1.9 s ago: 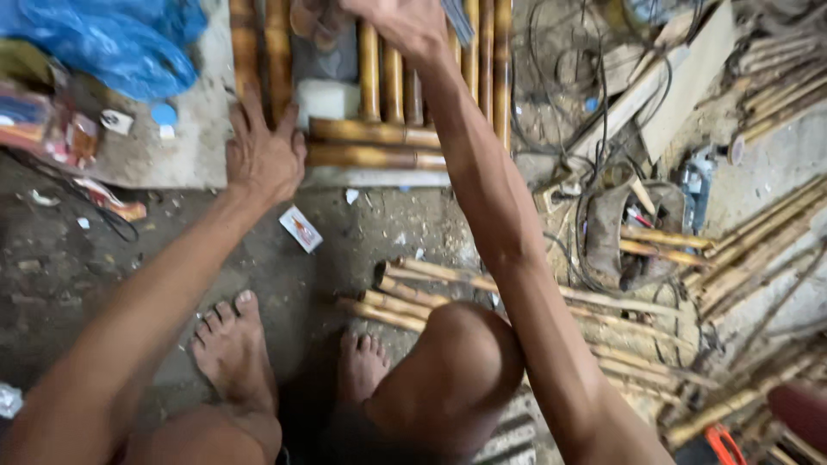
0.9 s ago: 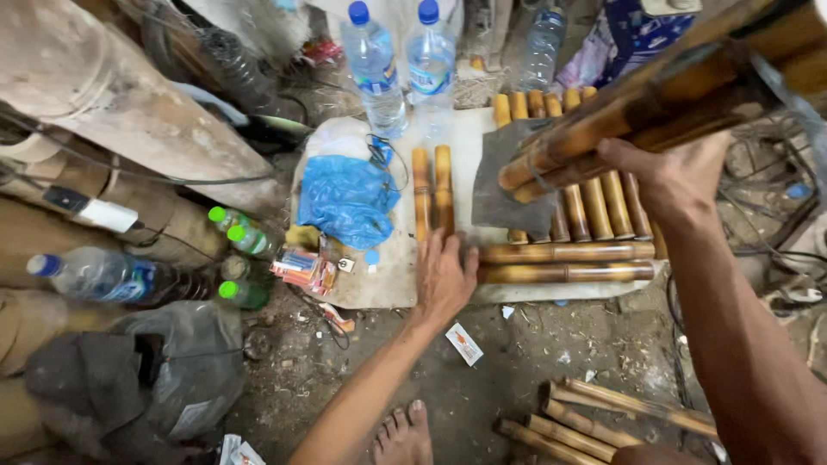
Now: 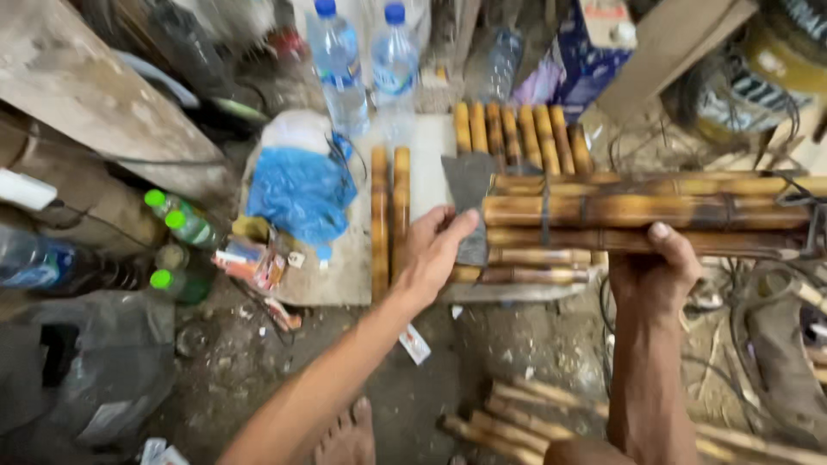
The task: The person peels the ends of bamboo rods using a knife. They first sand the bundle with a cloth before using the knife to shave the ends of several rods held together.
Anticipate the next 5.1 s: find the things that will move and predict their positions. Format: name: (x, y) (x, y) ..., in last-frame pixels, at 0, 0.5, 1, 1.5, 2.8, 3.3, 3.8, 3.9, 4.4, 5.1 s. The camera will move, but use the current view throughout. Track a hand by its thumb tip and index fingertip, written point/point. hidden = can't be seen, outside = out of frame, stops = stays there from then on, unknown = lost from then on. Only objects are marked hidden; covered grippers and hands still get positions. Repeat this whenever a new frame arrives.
tied bundle of bamboo rods: (656, 216) (663, 256) (705, 265) (766, 298) (730, 335) hidden hidden hidden (759, 344) (757, 343)
dark grey sheet: (470, 207) (482, 243) (513, 252) (602, 270) (773, 254) (803, 320) (822, 368) (822, 358) (697, 324) (696, 334)
left hand: (476, 225)/(469, 244) (498, 217)/(492, 230) (530, 210)/(523, 224) (600, 247)/(604, 257) (768, 363)/(760, 348) outside (811, 396)/(785, 321) outside/(768, 322) (711, 279)/(672, 298) (691, 287)/(675, 312)
right hand: (658, 243)/(662, 213) (677, 297)/(697, 245) (726, 324)/(741, 262) (798, 359)/(820, 331) (759, 367)/(734, 323) (778, 393)/(752, 344) (737, 376)/(727, 320) (757, 369)/(742, 314) (793, 404)/(809, 373) (788, 399)/(794, 360)

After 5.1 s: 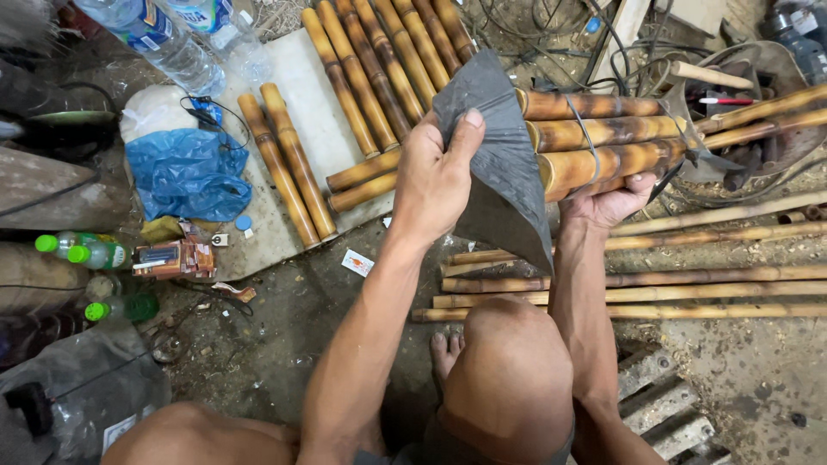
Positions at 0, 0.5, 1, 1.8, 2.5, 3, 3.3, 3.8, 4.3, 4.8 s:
tied bundle of bamboo rods: (607, 139) (604, 144) (603, 137) (606, 137) (591, 141) (587, 136) (586, 134) (589, 129) (584, 118) (580, 119)
dark grey sheet: (498, 158) (504, 160) (497, 144) (505, 139) (491, 131) (494, 126) (494, 129) (497, 124) (492, 116) (485, 117)
left hand: (478, 117)/(480, 145) (475, 120)/(482, 147) (529, 140)/(488, 170) (498, 145)/(490, 179) (517, 200)/(510, 233) (505, 188)/(506, 210) (495, 195)/(497, 218) (495, 188)/(497, 208) (488, 184)/(495, 194) (488, 167)/(482, 185)
right hand: (636, 178)/(638, 142) (635, 181)/(633, 149) (634, 171)/(633, 162) (636, 170)/(634, 139) (626, 171)/(621, 147) (617, 164)/(609, 155) (617, 164)/(611, 152) (620, 155)/(611, 148) (609, 142)/(606, 148) (608, 145)/(599, 131)

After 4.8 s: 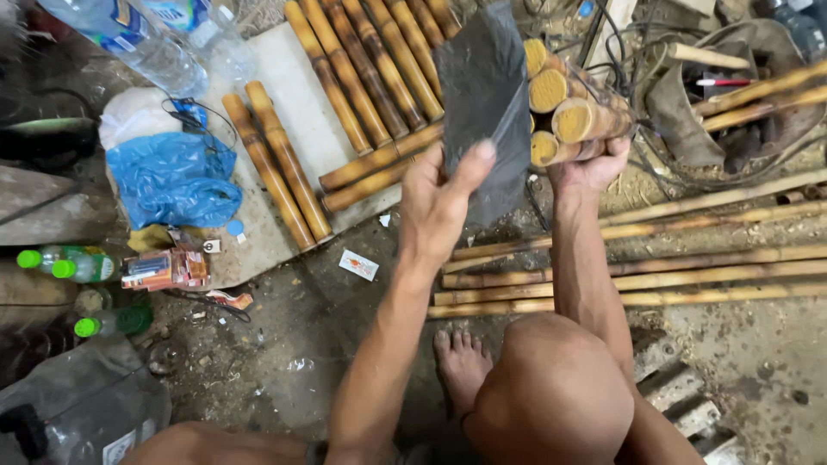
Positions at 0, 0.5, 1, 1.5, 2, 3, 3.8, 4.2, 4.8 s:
tied bundle of bamboo rods: (579, 107) (580, 121) (584, 126) (573, 136) (565, 140) (567, 141) (570, 135) stops
dark grey sheet: (485, 110) (501, 117) (514, 120) (494, 142) (493, 149) (497, 158) (496, 155) (513, 166) (503, 169)
left hand: (489, 163)/(483, 181) (526, 159)/(523, 169) (535, 158)/(521, 170) (496, 88)/(493, 106) (480, 94)/(492, 100) (472, 111)/(478, 125) (453, 124)/(412, 108) (566, 161)/(548, 100) (562, 168)/(541, 113)
right hand: (610, 133)/(599, 119) (609, 142)/(601, 136) (613, 148)/(604, 121) (610, 150)/(604, 149) (603, 155)/(597, 145) (603, 157)/(592, 162) (616, 154)/(607, 138) (614, 159)/(598, 134) (610, 162)/(601, 147)

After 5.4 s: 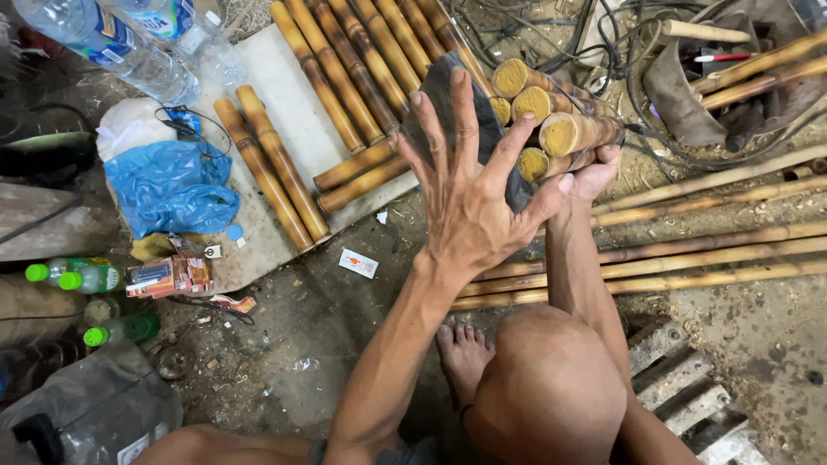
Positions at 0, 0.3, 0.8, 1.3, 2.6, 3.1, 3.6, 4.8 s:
tied bundle of bamboo rods: (563, 119) (564, 115) (565, 112) (567, 107) (565, 117) (573, 111) (584, 124) (629, 86)
dark grey sheet: (459, 129) (462, 125) (462, 127) (476, 122) (494, 155) (494, 142) (489, 156) (396, 119)
left hand: (565, 192)/(539, 122) (577, 212)/(556, 135) (576, 220)/(553, 147) (575, 223)/(554, 159) (565, 156)/(523, 83) (464, 129)/(457, 136) (452, 135)/(450, 135) (344, 99)/(344, 105)
right hand: (603, 143)/(586, 116) (603, 144)/(588, 121) (604, 143)/(590, 126) (605, 140)/(592, 130) (604, 147)/(592, 127) (619, 146)/(605, 135) (622, 141)/(617, 138) (666, 138)/(643, 106)

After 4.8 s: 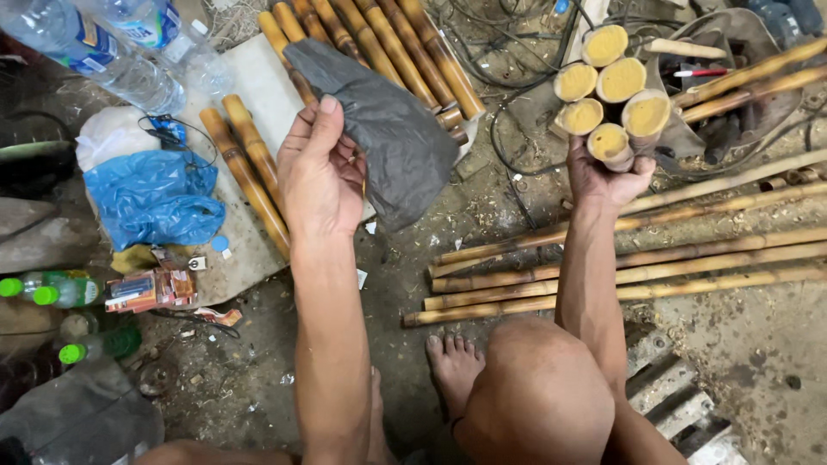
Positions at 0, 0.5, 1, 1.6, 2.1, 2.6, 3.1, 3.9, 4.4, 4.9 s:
tied bundle of bamboo rods: (612, 103) (604, 120) (587, 152) (570, 151) (573, 154) (578, 154) (570, 146) (543, 162) (532, 176) (523, 171)
dark grey sheet: (385, 132) (370, 86) (351, 102) (329, 121) stops
left hand: (334, 116)/(333, 121) (335, 21)/(331, 28) unknown
right hand: (649, 154)/(626, 123) (643, 167)/(625, 130) (647, 178)/(629, 154) (627, 183)/(598, 154) (620, 173)/(590, 144) (604, 161)/(572, 136) (610, 172)/(575, 154) (569, 198)/(557, 209) (783, 163)/(773, 159) (733, 138)/(741, 127)

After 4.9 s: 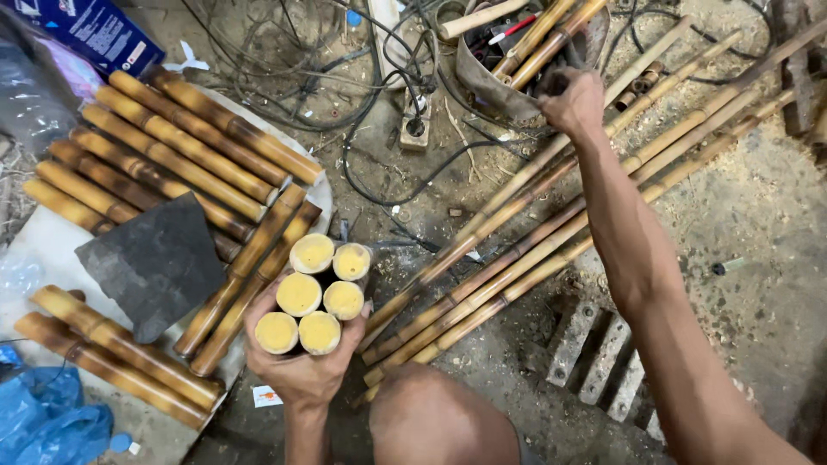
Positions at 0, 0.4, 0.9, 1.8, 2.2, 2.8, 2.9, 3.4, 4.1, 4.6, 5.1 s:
tied bundle of bamboo rods: (314, 297) (332, 283) (308, 297) (347, 347) (354, 340) (355, 337) (355, 336) (361, 332) (348, 341) stops
dark-handled knife: (556, 84) (560, 62) (557, 109) (512, 353) (481, 381) (468, 398) (467, 398) (457, 407) (393, 422) (394, 403) (472, 391)
left hand: (360, 316)/(281, 293) (374, 313)/(304, 283) (354, 322)/(277, 295) (371, 385)/(345, 312) (373, 375)/(346, 318) (382, 369)/(343, 318) (384, 368)/(344, 318) (388, 364)/(350, 311) (380, 372)/(350, 318) (376, 376)/(347, 314) (383, 389)/(345, 312)
right hand: (544, 103)/(546, 89) (518, 104)/(565, 87) (570, 99)/(561, 99) (575, 445)/(567, 386) outside/(538, 391) outside/(520, 424) outside/(520, 428) outside/(510, 426) (458, 457)/(437, 431) (471, 433)/(447, 419) outside/(506, 389)

